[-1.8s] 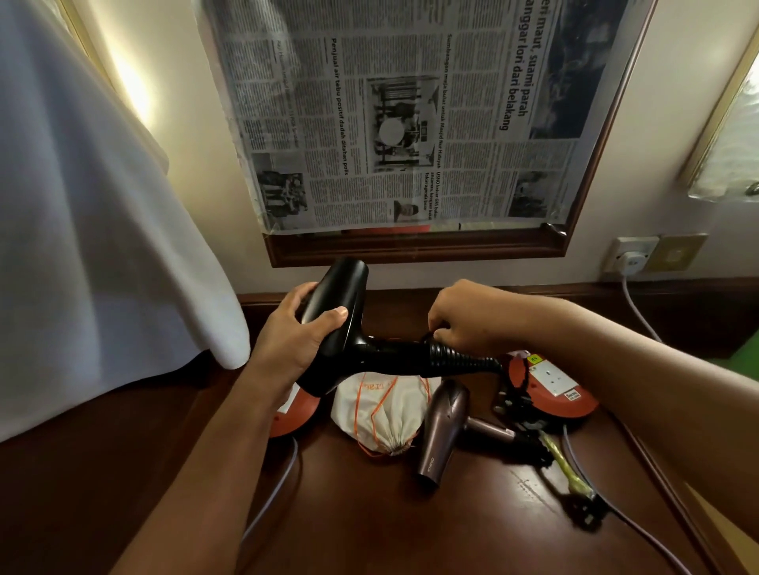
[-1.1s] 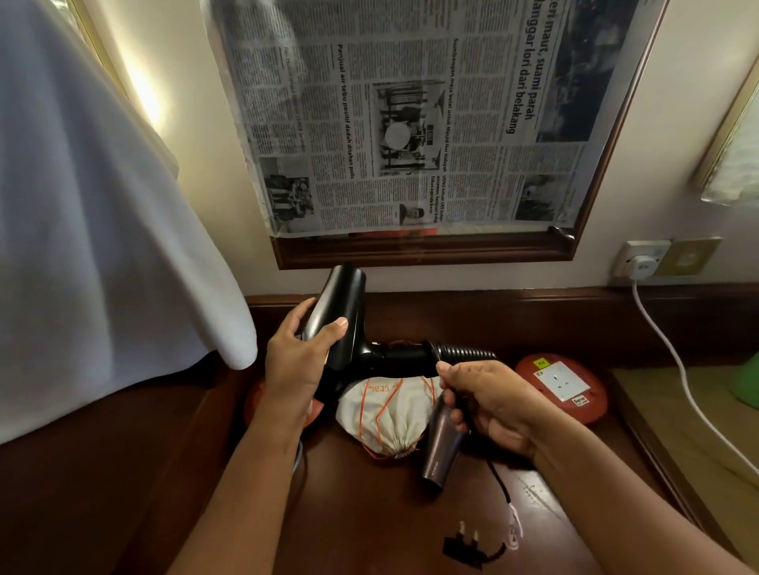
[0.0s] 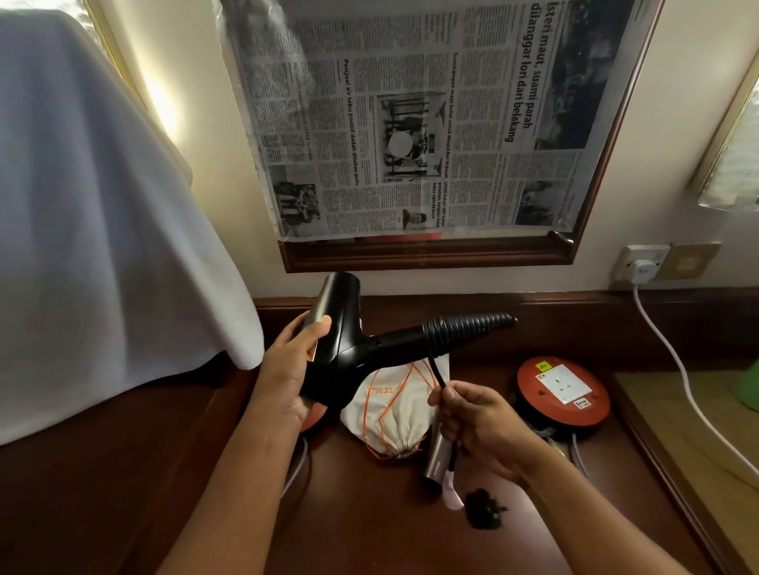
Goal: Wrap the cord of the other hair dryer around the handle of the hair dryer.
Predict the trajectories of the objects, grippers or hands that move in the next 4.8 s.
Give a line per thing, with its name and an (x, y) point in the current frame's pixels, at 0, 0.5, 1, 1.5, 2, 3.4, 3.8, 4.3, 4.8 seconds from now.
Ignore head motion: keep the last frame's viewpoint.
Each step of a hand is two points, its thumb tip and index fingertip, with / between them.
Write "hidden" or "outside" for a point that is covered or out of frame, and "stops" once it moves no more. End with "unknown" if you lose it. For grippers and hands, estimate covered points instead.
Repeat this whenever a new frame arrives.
black hair dryer: (358, 350) (347, 358) (359, 385) (355, 380) (355, 371) (346, 376) (349, 377) (358, 395) (361, 400)
left hand: (332, 320)/(327, 310) (320, 324)/(327, 316) (350, 351)/(348, 328) (354, 349)/(333, 309) (350, 348)/(316, 311) (324, 348)/(306, 330) (324, 348)/(329, 336) (348, 361)/(360, 339) (356, 358)/(342, 330)
right hand: (441, 390)/(431, 407) (426, 392)/(432, 407) (434, 380)/(437, 382) (430, 364)/(434, 376) (415, 395)/(414, 412) (412, 411)/(407, 443) (412, 407)/(415, 439) (431, 390)/(421, 387) (449, 368)/(450, 367)

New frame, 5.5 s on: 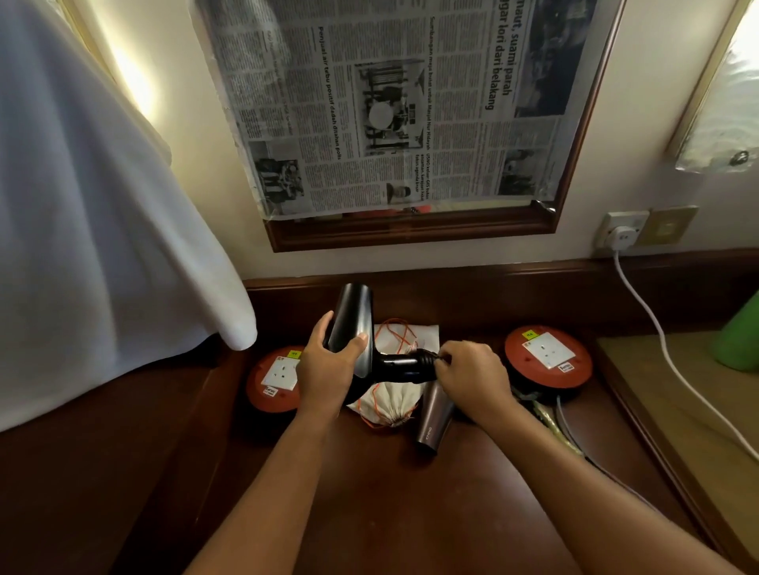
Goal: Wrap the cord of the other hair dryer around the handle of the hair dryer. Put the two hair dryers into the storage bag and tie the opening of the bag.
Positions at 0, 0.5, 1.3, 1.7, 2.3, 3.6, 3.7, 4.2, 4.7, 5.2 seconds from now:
black hair dryer: (370, 358) (371, 381) (331, 415) (319, 455) (317, 487) (338, 478) (338, 478) (348, 480) stops
left hand: (362, 333)/(331, 310) (358, 358)/(328, 347) (313, 392)/(293, 381) (307, 426)/(293, 406) (308, 472)/(297, 441) (330, 462)/(313, 440) (330, 462)/(312, 439) (336, 455)/(337, 438) (379, 427)/(386, 414) (391, 417)/(388, 413)
right hand: (439, 356)/(441, 363) (431, 388)/(422, 393) (386, 425)/(406, 376) (362, 475)/(358, 423) (357, 512)/(358, 461) (370, 487)/(382, 477) (372, 483)/(382, 475) (383, 459)/(389, 445) (402, 418)/(398, 410) (399, 409)/(397, 406)

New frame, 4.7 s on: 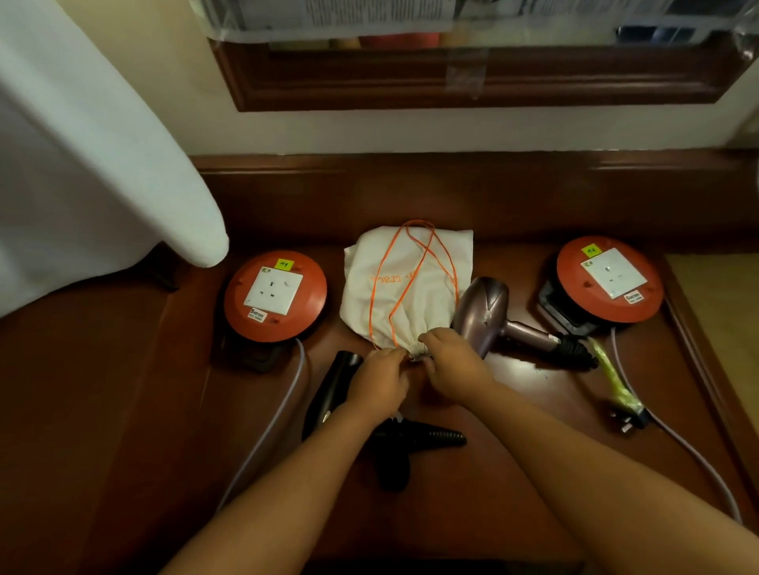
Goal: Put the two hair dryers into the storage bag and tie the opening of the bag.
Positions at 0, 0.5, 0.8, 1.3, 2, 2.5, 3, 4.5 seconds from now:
white drawstring storage bag: (406, 283) (406, 283) (406, 276) (405, 263) (433, 291) (479, 254) (476, 254) (421, 278)
left hand: (403, 370)/(410, 351) (413, 352)/(409, 345) (408, 342)/(401, 335) (406, 280)/(394, 263) (444, 224)/(439, 235) (508, 154)/(495, 171) (521, 140)/(499, 154) (339, 172)/(336, 183)
right hand: (432, 360)/(425, 347) (424, 343)/(421, 338) (422, 340)/(422, 336) (424, 271)/(423, 262) (457, 236)/(452, 238) (542, 157)/(560, 167) (542, 149)/(542, 149) (467, 143)/(469, 158)

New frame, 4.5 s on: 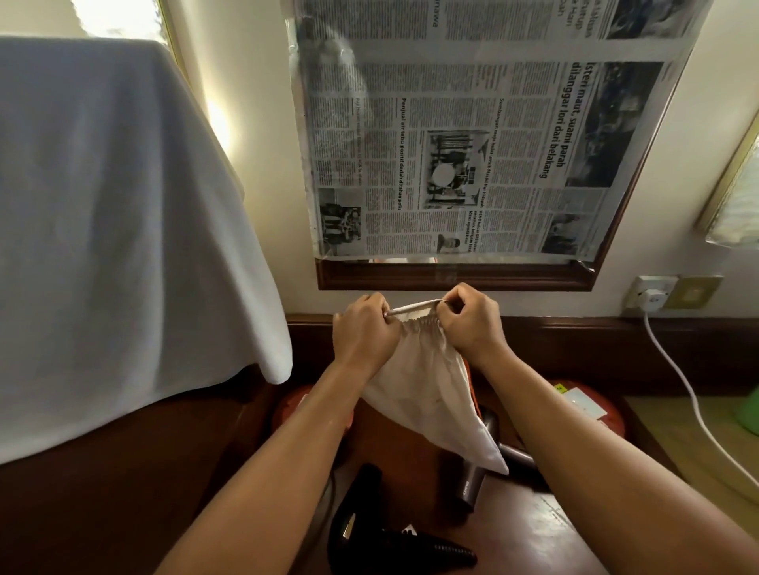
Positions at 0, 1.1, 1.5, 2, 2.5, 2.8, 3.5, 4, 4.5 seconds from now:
white drawstring storage bag: (427, 385) (425, 382) (420, 367) (414, 378) (427, 374) (423, 374) (468, 393) (448, 393) (452, 403)
left hand: (387, 315)/(387, 319) (367, 318)/(363, 312) (392, 305)/(388, 327) (361, 314)/(363, 331) (392, 317)/(390, 319) (373, 306)/(381, 313) (425, 365)/(421, 379) (366, 362)/(361, 364) (394, 388)/(383, 375)
right hand: (442, 305)/(444, 310) (457, 309)/(455, 315) (446, 305)/(446, 312) (452, 311)/(454, 315) (456, 305)/(451, 303) (485, 315)/(477, 319) (500, 308)/(492, 312) (531, 312)/(522, 316) (500, 319)/(502, 317)

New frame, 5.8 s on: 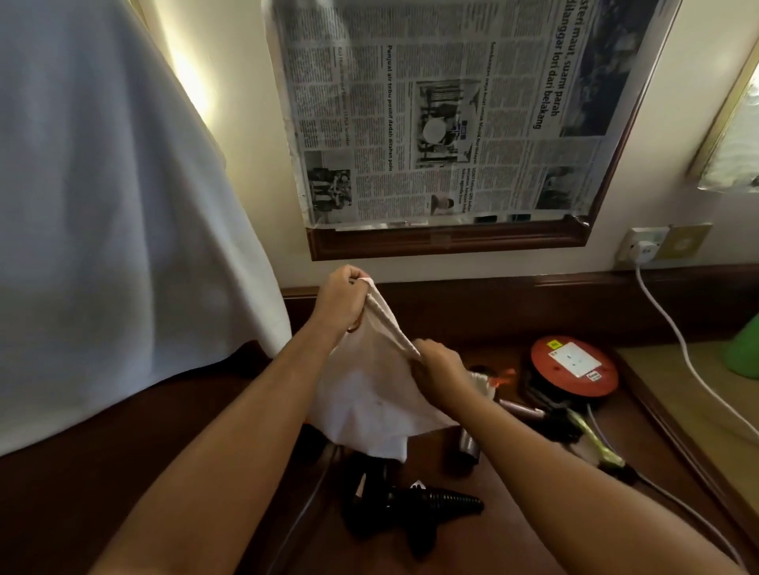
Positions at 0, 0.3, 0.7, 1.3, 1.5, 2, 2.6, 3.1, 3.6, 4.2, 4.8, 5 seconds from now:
white drawstring storage bag: (374, 382) (370, 381) (410, 373) (436, 374) (430, 361) (373, 384) (392, 378) (405, 325) (428, 393) (423, 408) stops
metallic brown hair dryer: (472, 439) (472, 439) (472, 439) (472, 439) (472, 439) (472, 439) (472, 439) (472, 439) (472, 439) (472, 439) (472, 439) (583, 359)
left hand: (359, 283)/(371, 283) (300, 301)/(314, 293) (323, 303)/(335, 300) (371, 328)/(373, 317) (356, 312)/(360, 308) (355, 314)/(362, 314) (323, 290)/(335, 282) (329, 284)/(335, 271) (364, 425)/(372, 417) (410, 459)/(414, 446) (471, 486)/(442, 465) (467, 472)/(433, 452)
right hand: (410, 361)/(408, 356) (437, 371)/(431, 366) (511, 322)/(519, 354) (536, 311)/(531, 315) (532, 305)/(530, 299) (445, 309)/(439, 307) (442, 344)/(442, 344) (486, 265)/(483, 259) (511, 413)/(500, 408) (532, 434)/(523, 424) (579, 428)/(577, 407) (559, 426)/(559, 400)

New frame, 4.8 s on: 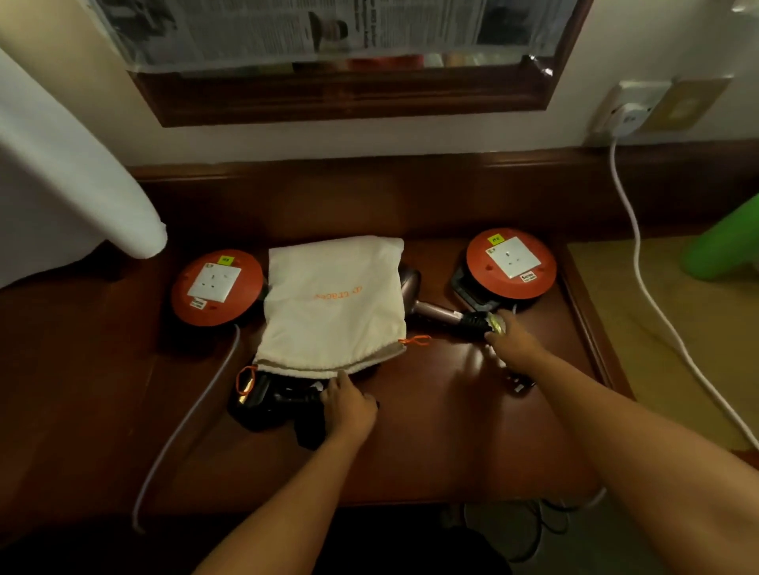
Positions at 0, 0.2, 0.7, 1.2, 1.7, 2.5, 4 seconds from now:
metallic brown hair dryer: (412, 299) (413, 301) (422, 315) (454, 359) (467, 367) (455, 345) (445, 341)
left hand: (362, 392)/(338, 370) (363, 377)/(333, 357) (374, 380)/(356, 357) (411, 407)/(386, 391) (427, 386)/(423, 387) (414, 373)/(413, 373) (384, 352)/(388, 358)
right hand: (487, 337)/(494, 314) (471, 332)/(480, 304) (474, 365)/(479, 342) (523, 425)/(529, 402) (529, 433)/(544, 391) (551, 403)/(535, 385) (496, 383)/(492, 362)

